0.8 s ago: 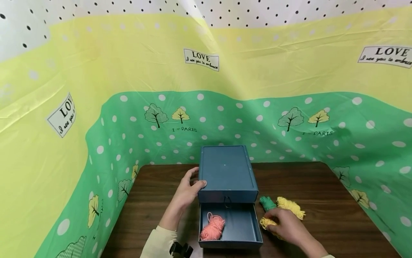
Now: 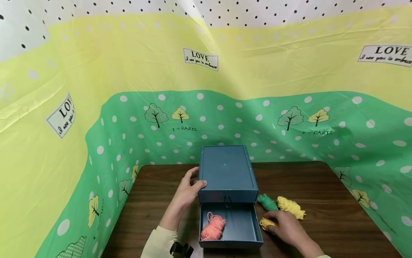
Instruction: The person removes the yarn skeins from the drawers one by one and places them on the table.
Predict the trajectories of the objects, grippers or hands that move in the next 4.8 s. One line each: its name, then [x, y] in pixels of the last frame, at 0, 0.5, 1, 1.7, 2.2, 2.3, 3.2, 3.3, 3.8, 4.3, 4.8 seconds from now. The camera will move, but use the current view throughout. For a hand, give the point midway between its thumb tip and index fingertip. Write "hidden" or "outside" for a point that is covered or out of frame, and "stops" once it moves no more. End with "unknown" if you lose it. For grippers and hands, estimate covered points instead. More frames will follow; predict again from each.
salmon pink yarn skein: [213, 228] [213, 228] [213, 228] [213, 228] [213, 228] [213, 228] [212, 229] [212, 228] [213, 230] [215, 228] [223, 227]
right hand: [272, 225] [274, 219] [269, 213] [245, 219] [231, 221] [229, 222] [220, 227] [220, 228] [221, 229] [226, 229] [235, 228]

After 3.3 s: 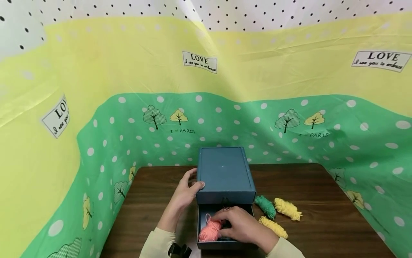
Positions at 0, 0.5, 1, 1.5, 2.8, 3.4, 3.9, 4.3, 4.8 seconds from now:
salmon pink yarn skein: [211, 230] [212, 232] [214, 230] [222, 229] [280, 211] [294, 222] stops
right hand: [219, 230] [220, 231] [225, 231] [234, 229] [295, 214] [308, 226] [307, 230] [312, 228] [296, 224]

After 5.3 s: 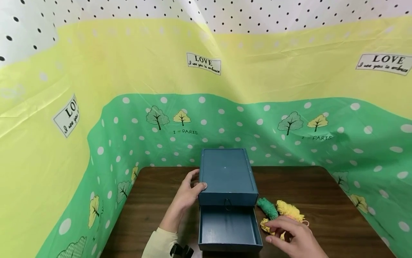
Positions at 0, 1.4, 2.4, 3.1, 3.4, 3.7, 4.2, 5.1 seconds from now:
blue drawer: [229, 229] [229, 229] [228, 223] [227, 214] [227, 212] stops
right hand: [273, 233] outside [232, 257] [229, 234] [231, 228] [232, 223] [233, 221] [232, 227]

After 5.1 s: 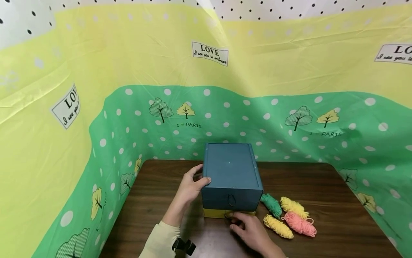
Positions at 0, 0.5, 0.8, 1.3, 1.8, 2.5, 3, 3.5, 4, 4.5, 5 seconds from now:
yellow drawer: [229, 214] [229, 214] [229, 217] [230, 222] [231, 229] [231, 232] stops
magenta yarn skein: hidden hidden [241, 231] [241, 231] [241, 231] [241, 231] [241, 231] [241, 231] [240, 239] stops
right hand: [235, 224] [233, 226] [233, 231] [235, 243] [239, 255] outside [241, 253] [242, 235] [239, 237] [240, 237] [241, 231]

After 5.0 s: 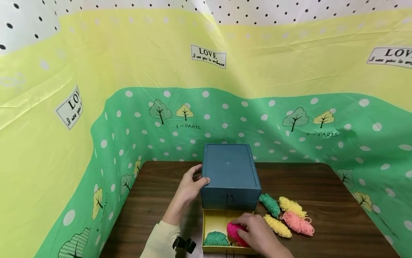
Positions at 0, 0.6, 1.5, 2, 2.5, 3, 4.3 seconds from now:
magenta yarn skein: [238, 234] [250, 227] [272, 236] [275, 239] [275, 239] [280, 243] [280, 243]
right hand: [239, 230] [252, 223] [273, 232] [277, 237] [275, 240] [275, 239] [242, 233]

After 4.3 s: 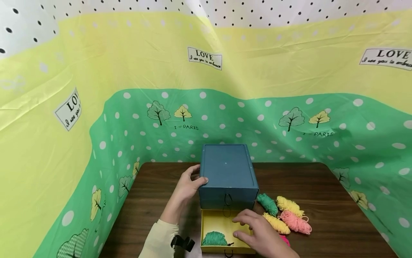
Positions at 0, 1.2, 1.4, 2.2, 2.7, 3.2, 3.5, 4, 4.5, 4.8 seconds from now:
green yarn skein: [214, 239] [214, 239] [214, 239] [214, 238] [217, 237] [221, 235] [226, 232] [242, 225] [264, 224] [278, 228]
right hand: [238, 231] [222, 240] [221, 241] [221, 239] [225, 238] [230, 237] [235, 235] [253, 228] [278, 228] [293, 232]

